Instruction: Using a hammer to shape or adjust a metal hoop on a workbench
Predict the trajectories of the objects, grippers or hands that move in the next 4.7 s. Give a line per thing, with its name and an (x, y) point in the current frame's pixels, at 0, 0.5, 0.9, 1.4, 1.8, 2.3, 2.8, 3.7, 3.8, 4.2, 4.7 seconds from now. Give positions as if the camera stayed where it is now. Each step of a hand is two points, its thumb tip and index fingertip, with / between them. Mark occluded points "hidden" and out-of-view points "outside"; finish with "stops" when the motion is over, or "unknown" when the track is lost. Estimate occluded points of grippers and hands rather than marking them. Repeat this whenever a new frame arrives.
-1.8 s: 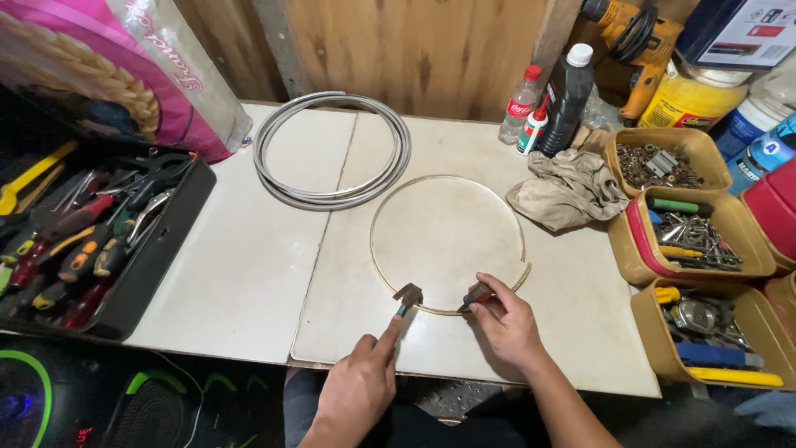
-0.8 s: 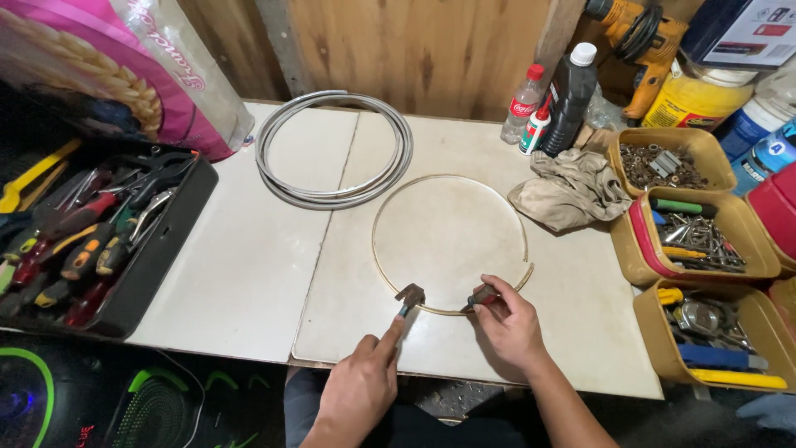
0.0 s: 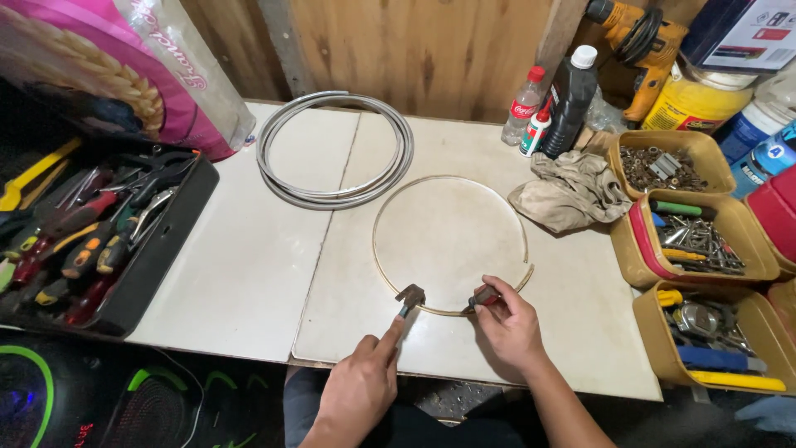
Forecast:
claw hammer with blue handle: (403, 314) (404, 313) (403, 314) (402, 313) (402, 313) (403, 313) (403, 313) (403, 313) (403, 313) (404, 313) (442, 290)
left hand: (396, 356)/(398, 320) (394, 356)/(398, 320) (394, 358)/(398, 320) (396, 356)/(398, 320) (396, 356)/(397, 319) (397, 356)/(398, 319) (397, 353)/(398, 320) (398, 356)/(399, 320) (398, 356)/(399, 319) (398, 356)/(399, 319) (431, 340)/(439, 290)
right hand: (479, 308)/(483, 280) (478, 308)/(484, 280) (478, 307)/(484, 280) (473, 308)/(475, 276) (486, 307)/(491, 282) (487, 307)/(492, 280) (480, 308)/(485, 280) (474, 311)/(479, 283) (474, 311)/(479, 283) (474, 313)/(477, 284) (469, 315)/(469, 294)

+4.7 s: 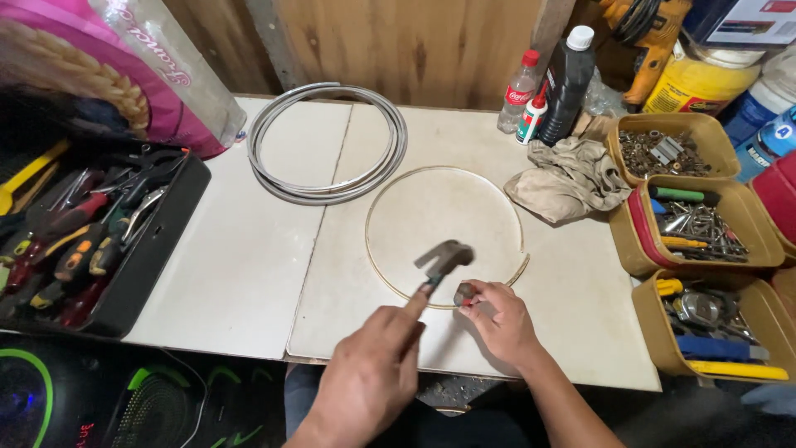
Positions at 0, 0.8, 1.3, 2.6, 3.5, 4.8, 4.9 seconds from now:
claw hammer with blue handle: (429, 286) (461, 286) (451, 303) (397, 306) (398, 312) stops
stubby red and black screwdriver: (465, 295) (469, 301) (469, 303) (479, 304) (511, 287) (468, 291) (466, 291)
left hand: (419, 337)/(426, 286) (421, 349)/(450, 293) (428, 351)/(442, 310) (373, 353)/(389, 311) (374, 367)/(390, 320) stops
right hand: (462, 309)/(463, 288) (461, 310)/(460, 290) (460, 311)/(458, 299) (476, 309)/(477, 303) (512, 294)/(519, 276) (462, 305)/(473, 284) (458, 305)/(469, 286)

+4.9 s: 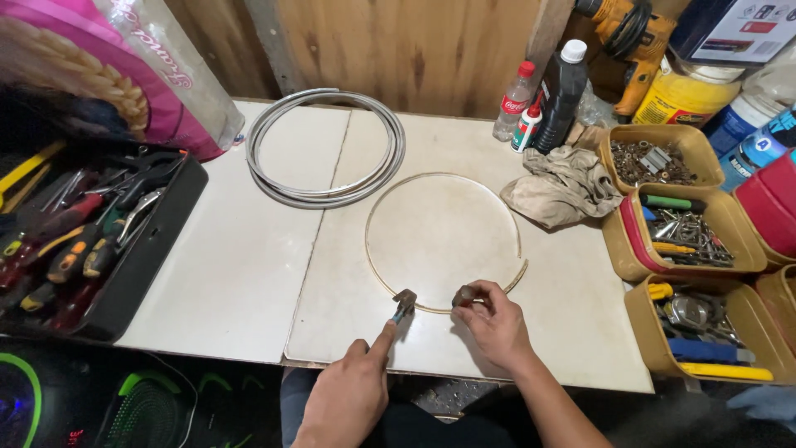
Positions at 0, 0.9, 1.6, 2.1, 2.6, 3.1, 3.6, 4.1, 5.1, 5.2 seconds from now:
claw hammer with blue handle: (397, 317) (444, 311) (405, 297) (395, 313) (401, 314) (402, 313) (401, 313) (401, 314) (404, 310) (412, 299)
stubby red and black screwdriver: (465, 296) (463, 306) (459, 304) (484, 304) (474, 303) (476, 296) (473, 298) stops
left hand: (379, 369)/(390, 324) (418, 371)/(436, 317) (391, 349)/(398, 301) (381, 358)/(386, 321) (386, 361)/(392, 320) (388, 360)/(393, 320) (391, 355)/(393, 321) (390, 357)/(393, 321) (394, 352)/(395, 315) (397, 346)/(402, 304)
right hand: (457, 310)/(467, 291) (452, 315)/(450, 290) (447, 323)/(458, 300) (490, 294)/(481, 301) (467, 311)/(473, 298) (477, 298)/(485, 287) (468, 304)/(479, 290) (469, 303)/(481, 291) (463, 309)/(466, 287) (461, 312)/(465, 287)

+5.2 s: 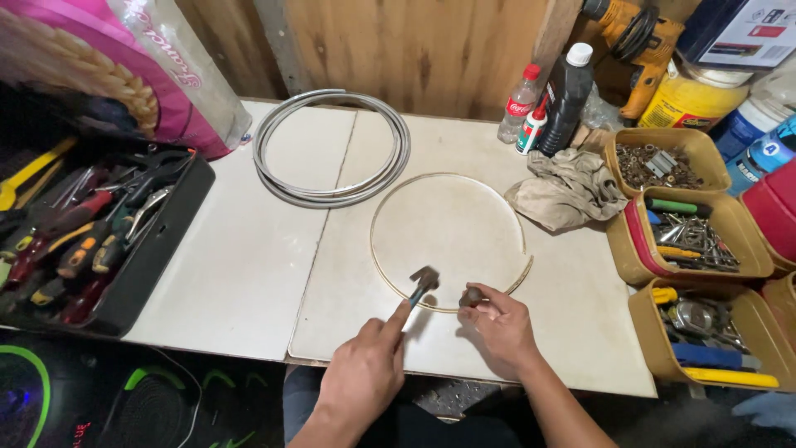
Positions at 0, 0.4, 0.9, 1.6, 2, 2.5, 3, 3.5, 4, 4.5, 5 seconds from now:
claw hammer with blue handle: (414, 297) (463, 300) (457, 302) (397, 305) (400, 308) (405, 309) (401, 310) (401, 311) (402, 312) (454, 303) (461, 310)
stubby red and black screwdriver: (471, 297) (472, 307) (472, 307) (471, 297) (488, 298) (506, 285) (482, 293) (484, 291) (474, 293) (473, 300) (474, 303)
left hand: (399, 344)/(405, 302) (429, 354)/(452, 304) (426, 353)/(445, 306) (385, 347)/(388, 311) (386, 353)/(391, 314) (390, 355)/(397, 315) (386, 357)/(391, 317) (385, 359)/(392, 317) (386, 359)/(392, 318) (425, 357)/(440, 307) (433, 363)/(448, 315)
right hand: (463, 311)/(468, 286) (457, 319)/(460, 311) (457, 321)/(459, 292) (462, 304)/(470, 295) (500, 287)/(488, 298) (503, 290)/(513, 274) (480, 296)/(483, 280) (480, 297)/(484, 282) (468, 306)/(474, 286) (465, 309)/(459, 291) (461, 310)/(459, 297)

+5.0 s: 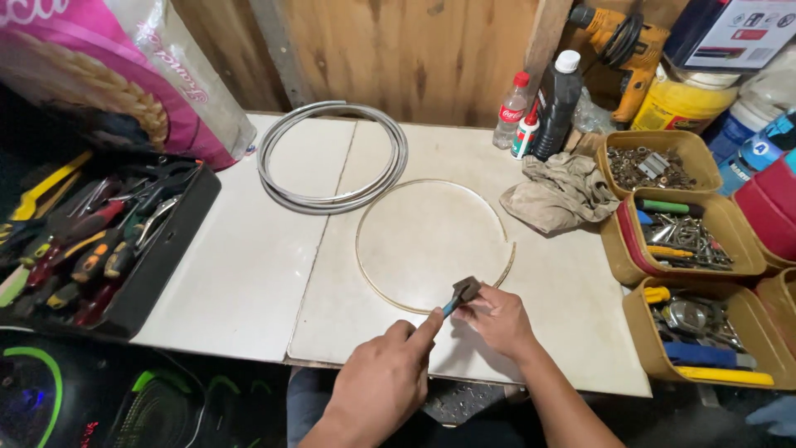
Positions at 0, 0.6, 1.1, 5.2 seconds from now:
claw hammer with blue handle: (449, 307) (422, 301) (403, 318) (299, 294)
stubby red and black screwdriver: (468, 304) (461, 300) (480, 300) (483, 311)
left hand: (422, 358)/(437, 312) (403, 352)/(412, 308) (385, 366)/(393, 323) (315, 320)/(305, 291)
right hand: (455, 311)/(453, 298) (454, 314)/(458, 292) (488, 291)/(481, 296) (483, 312)/(496, 295)

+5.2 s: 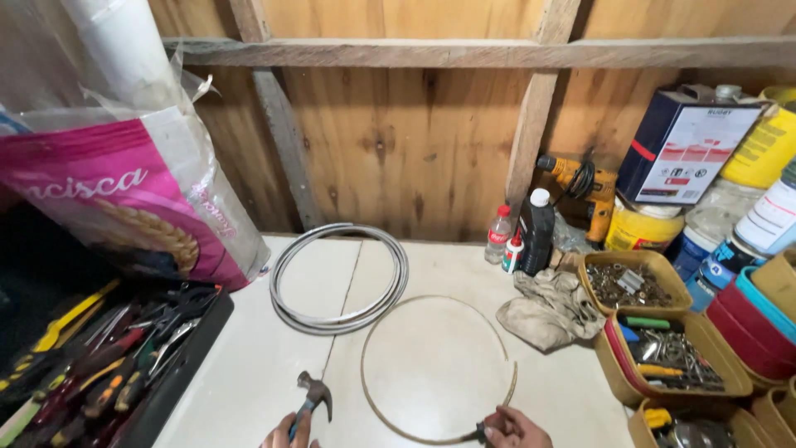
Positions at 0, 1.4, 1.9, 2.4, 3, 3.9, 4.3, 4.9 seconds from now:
claw hammer with blue handle: (302, 416) (297, 416) (299, 412) (302, 411) (302, 411) outside stops
stubby red and black screwdriver: (488, 429) (491, 419) (487, 420) (488, 421) (487, 422) outside (484, 430) (458, 424)
thin brass open hoop: (437, 368) (437, 368) (437, 368) (437, 368) (437, 368) (447, 381) (428, 373) (427, 373)
left hand: (317, 445)/(308, 412) (316, 439)/(305, 405) (322, 432)/(307, 403) (325, 430)/(307, 402) (302, 430)/(293, 405) outside outside outside
right hand: (488, 431)/(499, 411) (496, 412)/(497, 400) (488, 420)/(487, 411) (486, 421)/(484, 415) (483, 433)/(492, 409) outside/(453, 438) (484, 432)/(484, 415) (460, 430)/(464, 407)

